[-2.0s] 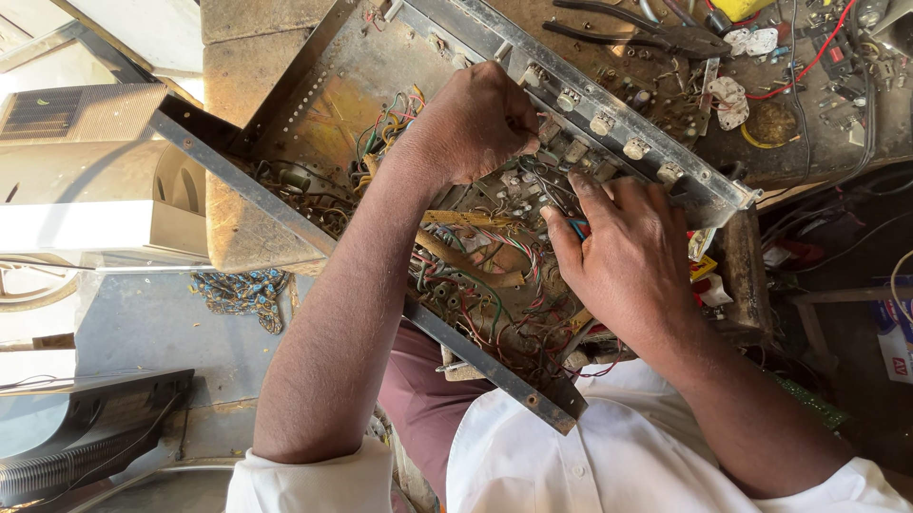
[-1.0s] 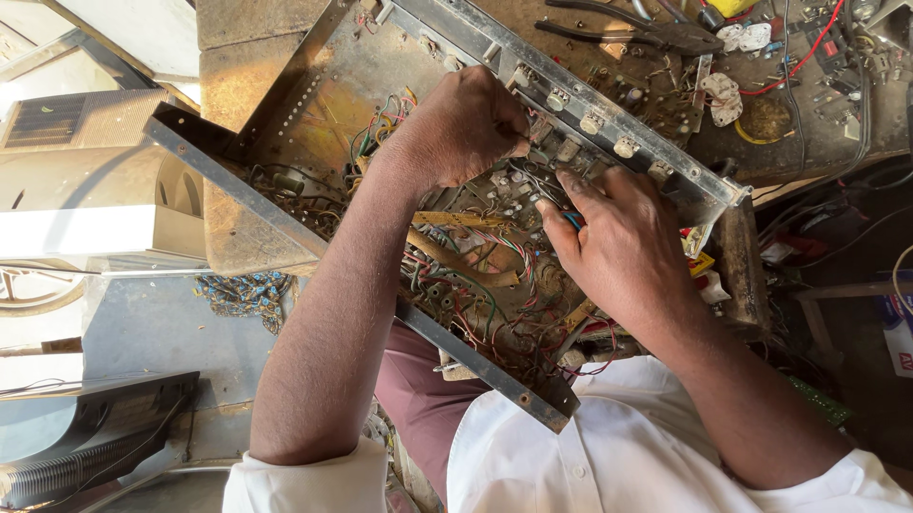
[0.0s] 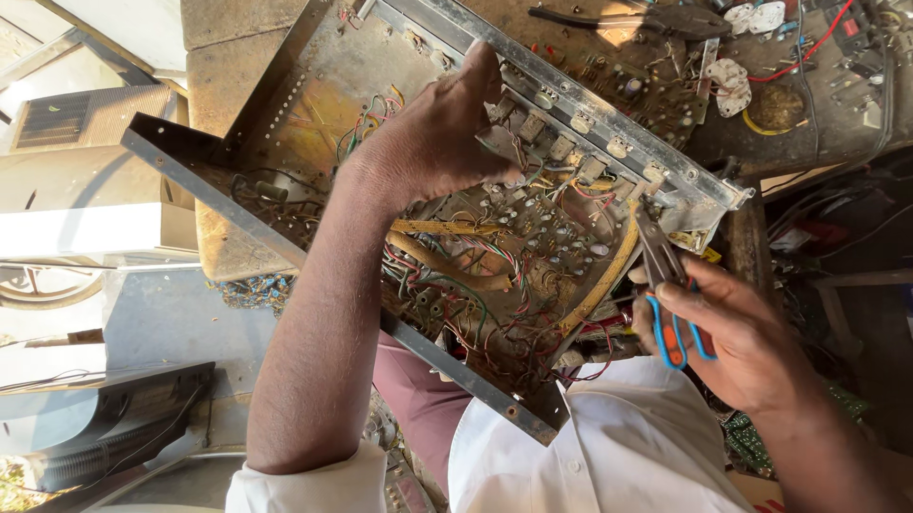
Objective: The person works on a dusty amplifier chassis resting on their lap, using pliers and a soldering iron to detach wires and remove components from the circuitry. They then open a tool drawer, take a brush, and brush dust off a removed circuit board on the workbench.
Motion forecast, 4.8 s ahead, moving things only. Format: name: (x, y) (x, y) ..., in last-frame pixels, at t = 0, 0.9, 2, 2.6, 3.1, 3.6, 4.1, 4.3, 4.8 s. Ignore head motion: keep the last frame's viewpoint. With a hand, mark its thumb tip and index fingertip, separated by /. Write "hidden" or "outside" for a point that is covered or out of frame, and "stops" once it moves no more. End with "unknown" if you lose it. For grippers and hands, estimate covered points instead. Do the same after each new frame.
wire cutters with blue and orange handles: (666, 285) (549, 334) (559, 325) (390, 283) (468, 244) (535, 185) (530, 181) stops
dusty metal amplifier chassis: (439, 214) (436, 214) (445, 213) (443, 199) (439, 192) stops
left hand: (516, 173)/(491, 95) (471, 209)/(456, 147) (442, 126)/(444, 128) (452, 116)/(450, 116) (480, 108)/(480, 111) stops
right hand: (668, 289)/(641, 283) (576, 350)/(584, 343) (584, 342)/(599, 334) (433, 299)/(429, 285) (462, 257)/(448, 200) (543, 209)/(559, 159) (533, 198)/(550, 150) stops

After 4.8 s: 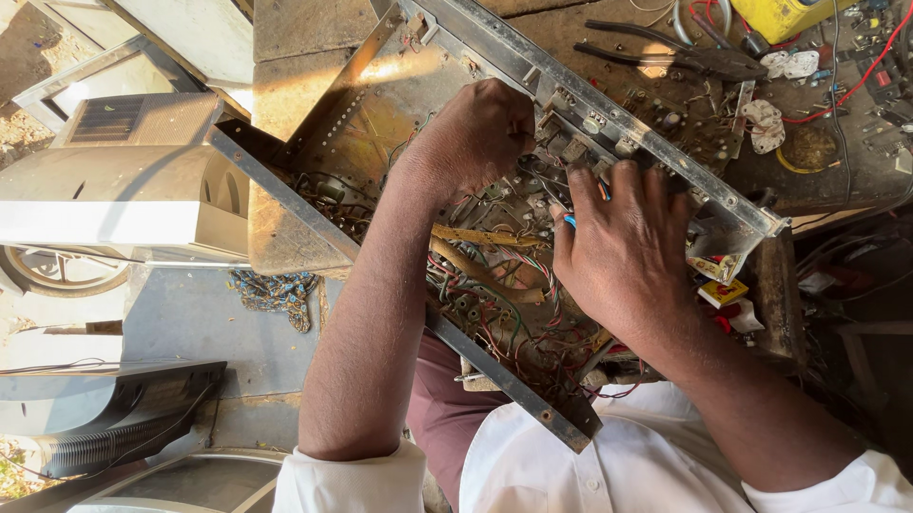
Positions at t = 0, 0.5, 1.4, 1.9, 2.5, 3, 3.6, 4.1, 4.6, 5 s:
wire cutters with blue and orange handles: (562, 204) (560, 201) (655, 206) (672, 203) (473, 242) (513, 231) (566, 204) (558, 198) (559, 199) (558, 189)
left hand: (523, 144)/(522, 138) (522, 144)/(519, 138) (518, 127)/(513, 129) (516, 124)/(517, 115) (513, 120)/(515, 106) (515, 124)/(514, 116) (514, 125)/(516, 113) stops
right hand: (563, 223)/(581, 179) (566, 221)/(576, 178) (640, 204)/(619, 185) (667, 206)/(641, 163) (515, 261)/(514, 228) (509, 245)/(504, 170) (561, 218)/(582, 164) (561, 218)/(575, 165) (562, 218)/(573, 168) (558, 202)/(564, 165)

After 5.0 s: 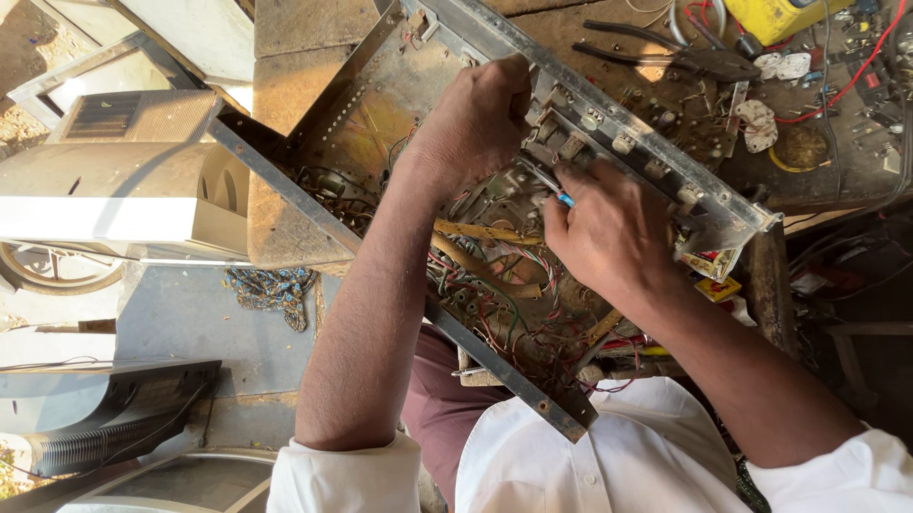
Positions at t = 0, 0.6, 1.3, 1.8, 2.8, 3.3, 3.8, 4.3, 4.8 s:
wire cutters with blue and orange handles: (553, 188) (705, 267) (590, 298) (595, 278) (571, 321) (559, 322) (567, 318) (672, 302) (645, 311)
long green circuit board: (509, 200) (509, 200) (566, 219) (552, 215) (545, 237) stops
left hand: (507, 119)/(510, 108) (532, 179)/(511, 140) (520, 176)/(504, 136) (503, 151)/(505, 114) (520, 213)/(494, 198) (530, 209)/(518, 174) (509, 180)/(516, 155) (525, 138)/(538, 120) (553, 196)/(526, 176)
right hand: (554, 201)/(559, 164) (643, 277)/(677, 255) (579, 307)/(610, 278) (554, 303)/(599, 254) (553, 337)/(580, 291) (554, 339)/(576, 296) (555, 327)/(579, 290) (676, 316)/(644, 303) (635, 337)/(615, 311)

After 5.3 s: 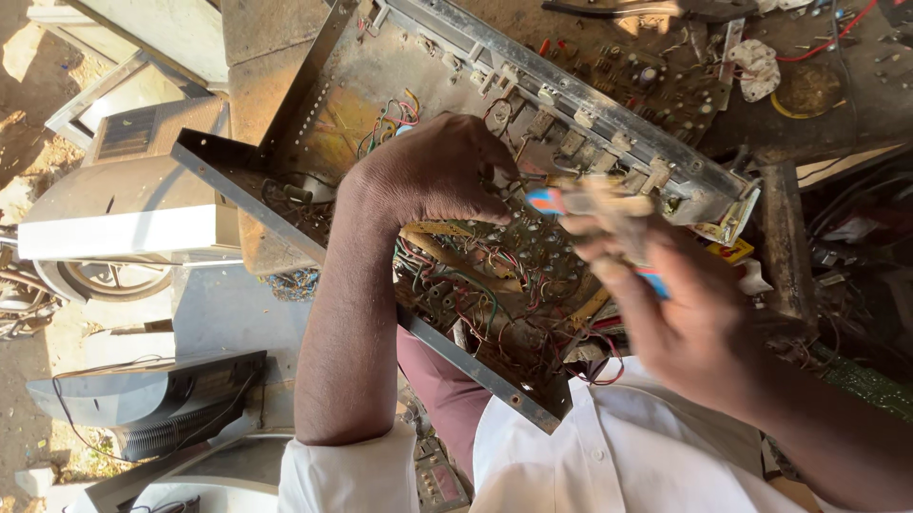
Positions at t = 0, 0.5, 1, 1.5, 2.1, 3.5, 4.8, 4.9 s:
wire cutters with blue and orange handles: (606, 228) (523, 223) (578, 236) (577, 220) (575, 215) (572, 222) (569, 216) (588, 225)
long green circuit board: (516, 231) (498, 222) (512, 229) stops
left hand: (500, 223)/(507, 183) (497, 216)/(503, 190) (494, 236)/(538, 158) (491, 232)/(538, 144) (490, 225)/(540, 137) (485, 220)/(525, 108) (497, 220)/(504, 145) (494, 221)/(504, 146)
right hand: (598, 265)/(591, 209) (492, 245)/(479, 177) (578, 255)/(584, 219) (580, 241)/(591, 206) (569, 233)/(589, 241) (599, 257)/(580, 238) (584, 243)/(545, 187) (598, 240)/(578, 238)

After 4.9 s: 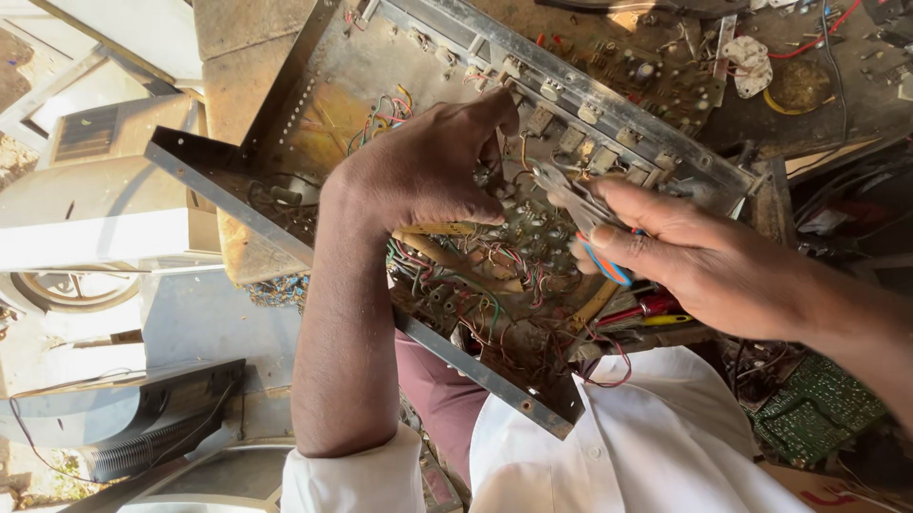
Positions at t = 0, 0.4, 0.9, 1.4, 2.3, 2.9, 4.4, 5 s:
wire cutters with blue and orange handles: (588, 221) (576, 215) (570, 212) (570, 216) (568, 181) (623, 248) (563, 217) (561, 215)
left hand: (490, 218)/(499, 141) (486, 220)/(499, 152) (486, 220)/(502, 154) (484, 223)/(502, 157) (485, 223)/(504, 161) (481, 215)/(498, 154) (472, 218)/(506, 132) (476, 219)/(505, 137)
right hand: (600, 236)/(577, 235) (568, 222)/(572, 188) (552, 220)/(554, 187) (554, 218)/(548, 192) (562, 177)/(546, 202) (606, 285)/(591, 268) (540, 224)/(557, 235) (537, 222)/(555, 237)

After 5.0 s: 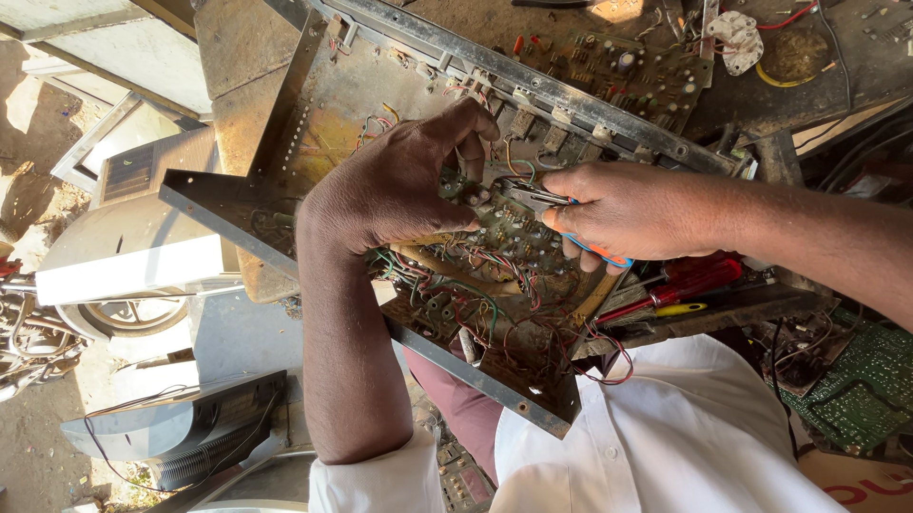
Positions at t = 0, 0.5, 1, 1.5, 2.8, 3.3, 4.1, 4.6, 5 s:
wire cutters with blue and orange handles: (559, 211) (559, 209) (554, 207) (559, 211) (536, 200) (756, 215) (749, 274) (712, 253) (402, 471)
long green circuit board: (499, 222) (499, 223) (499, 221) (499, 222) (493, 227) (468, 143) (427, 187) (424, 196) (426, 203)
left hand: (472, 223)/(493, 140) (467, 221)/(489, 144) (465, 217)/(487, 147) (468, 221)/(486, 146) (468, 215)/(475, 141) (444, 118)/(406, 74) (420, 169)/(345, 129) (414, 170)/(326, 159) (400, 171)/(329, 170)
right hand: (535, 220)/(557, 233) (533, 217)/(564, 236) (529, 217)/(563, 240) (531, 218)/(567, 239) (535, 226)/(569, 238) (746, 237)/(713, 224) (747, 266)/(702, 258) (749, 293)/(744, 236) (472, 491)/(461, 477)

